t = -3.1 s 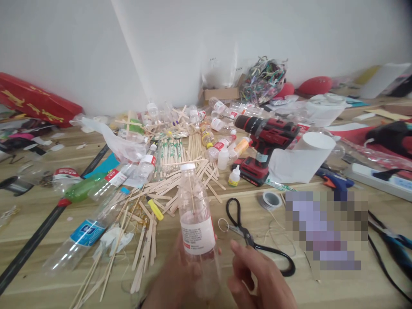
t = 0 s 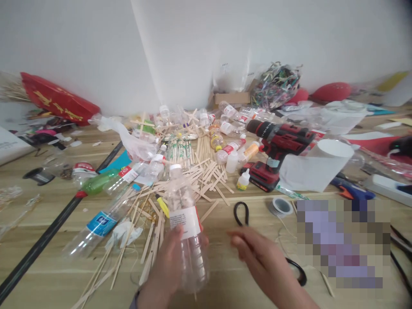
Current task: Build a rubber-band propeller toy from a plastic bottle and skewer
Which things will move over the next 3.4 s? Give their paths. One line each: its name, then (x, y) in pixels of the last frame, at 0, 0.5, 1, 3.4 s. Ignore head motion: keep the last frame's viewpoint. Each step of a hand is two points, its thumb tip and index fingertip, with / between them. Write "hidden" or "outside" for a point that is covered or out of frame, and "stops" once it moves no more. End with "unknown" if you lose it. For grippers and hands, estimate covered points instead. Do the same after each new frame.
clear bottle toy with white cap and red-white label: (185, 226) (199, 247) (176, 245) (205, 265)
left hand: (181, 224)/(194, 224) (188, 243)/(214, 267) (160, 249)/(193, 239) unknown
right hand: (230, 237)/(220, 237) (210, 227)/(204, 221) (251, 222)/(250, 239) (243, 254)/(219, 234)

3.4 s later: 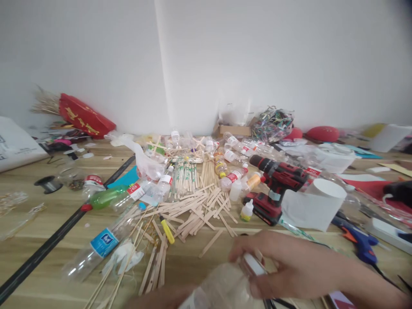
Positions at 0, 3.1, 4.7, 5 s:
clear plastic bottle with red-white label: (162, 185) (162, 185) (166, 180) (184, 231)
white bottle cap: (170, 168) (170, 168) (174, 158) (202, 178)
right hand: (252, 285)/(229, 262) (250, 272)/(248, 269) unknown

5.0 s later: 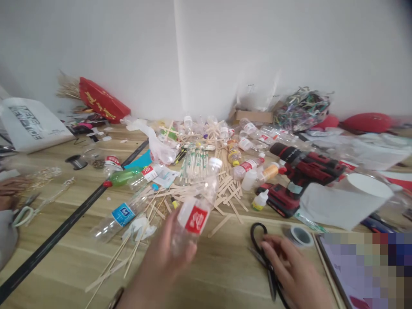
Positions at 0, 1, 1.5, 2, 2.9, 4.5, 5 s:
clear plastic bottle with red-white label: (195, 214) (189, 290) (199, 269) (200, 273) (199, 278) (211, 283) (215, 283)
black scissors: (267, 262) (267, 262) (267, 262) (267, 262) (281, 269) (251, 279) (247, 281)
white bottle cap: (215, 164) hidden hidden (273, 244) stops
white plastic bottle ring: (214, 169) (215, 268) (217, 233) (219, 225) (223, 223) (240, 244) (239, 243)
left hand: (191, 238)/(183, 205) outside/(201, 262) (211, 294)/(204, 239) (218, 277)/(206, 233) (216, 264)/(211, 237) (230, 298)/(220, 244) (221, 294)/(216, 241)
right hand: (265, 243)/(262, 242) (293, 243)/(287, 244) (271, 257)/(262, 243) (297, 300)/(275, 280) (267, 266)/(261, 251) (267, 277)/(245, 228) (265, 282)/(241, 237)

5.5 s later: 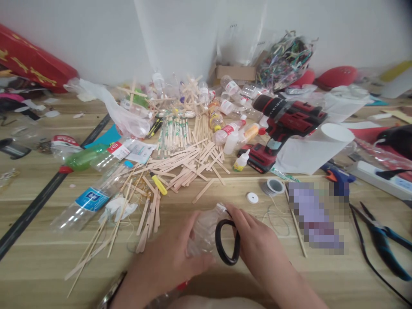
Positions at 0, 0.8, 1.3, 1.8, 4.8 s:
clear plastic bottle with red-white label: (192, 253) (188, 262) (187, 264) (186, 266) (169, 188)
black scissors: (230, 237) (246, 235) (239, 251) (252, 215) (254, 221)
white bottle cap: (252, 197) (252, 197) (252, 197) (252, 197) (236, 207)
white plastic bottle ring: (221, 208) (221, 211) (224, 212) hidden (243, 199)
right hand: (245, 231)/(223, 210) (233, 219)/(218, 212) (239, 222)/(224, 212) (251, 214)/(244, 214) (239, 213)/(233, 202)

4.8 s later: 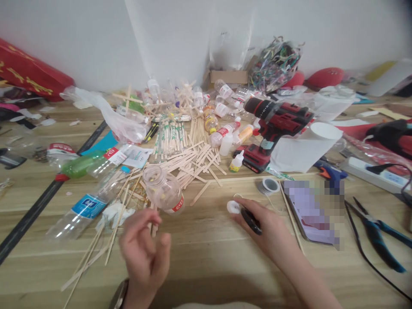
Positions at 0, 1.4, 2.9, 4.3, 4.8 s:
black scissors: (251, 221) (239, 236) (241, 238) (244, 250) (244, 236)
white bottle cap: (233, 207) (215, 224) (219, 237) stops
left hand: (167, 226)/(156, 211) (219, 224)/(219, 225) (225, 243)/(225, 236) (224, 235)/(222, 240) (225, 238)/(223, 241)
right hand: (236, 212)/(230, 203) (228, 234)/(222, 236) (229, 245)/(226, 252) (233, 245)/(225, 251) (231, 241)/(229, 251)

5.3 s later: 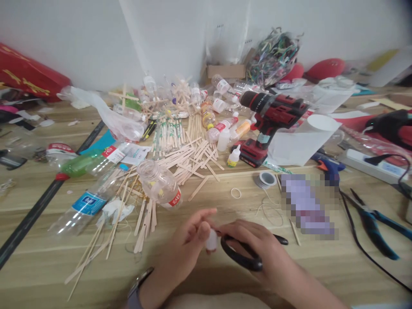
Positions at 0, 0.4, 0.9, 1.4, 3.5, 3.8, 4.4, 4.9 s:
black scissors: (245, 247) (242, 235) (241, 235) (239, 238) (236, 247) (236, 227) (236, 234) (240, 232)
white bottle cap: (210, 240) (208, 239) (204, 238) (208, 231) hidden (213, 233) (217, 240) (207, 226)
left hand: (210, 222)/(217, 217) (208, 231)/(213, 233) (207, 239)/(209, 239) (213, 237)/(216, 228) unknown
right hand: (234, 240)/(213, 235) (230, 228)/(220, 229) (225, 234)/(217, 235) (223, 239)/(216, 245) (220, 244)/(212, 243) (221, 234)/(217, 242) (221, 230)/(222, 240) (221, 231)/(220, 244)

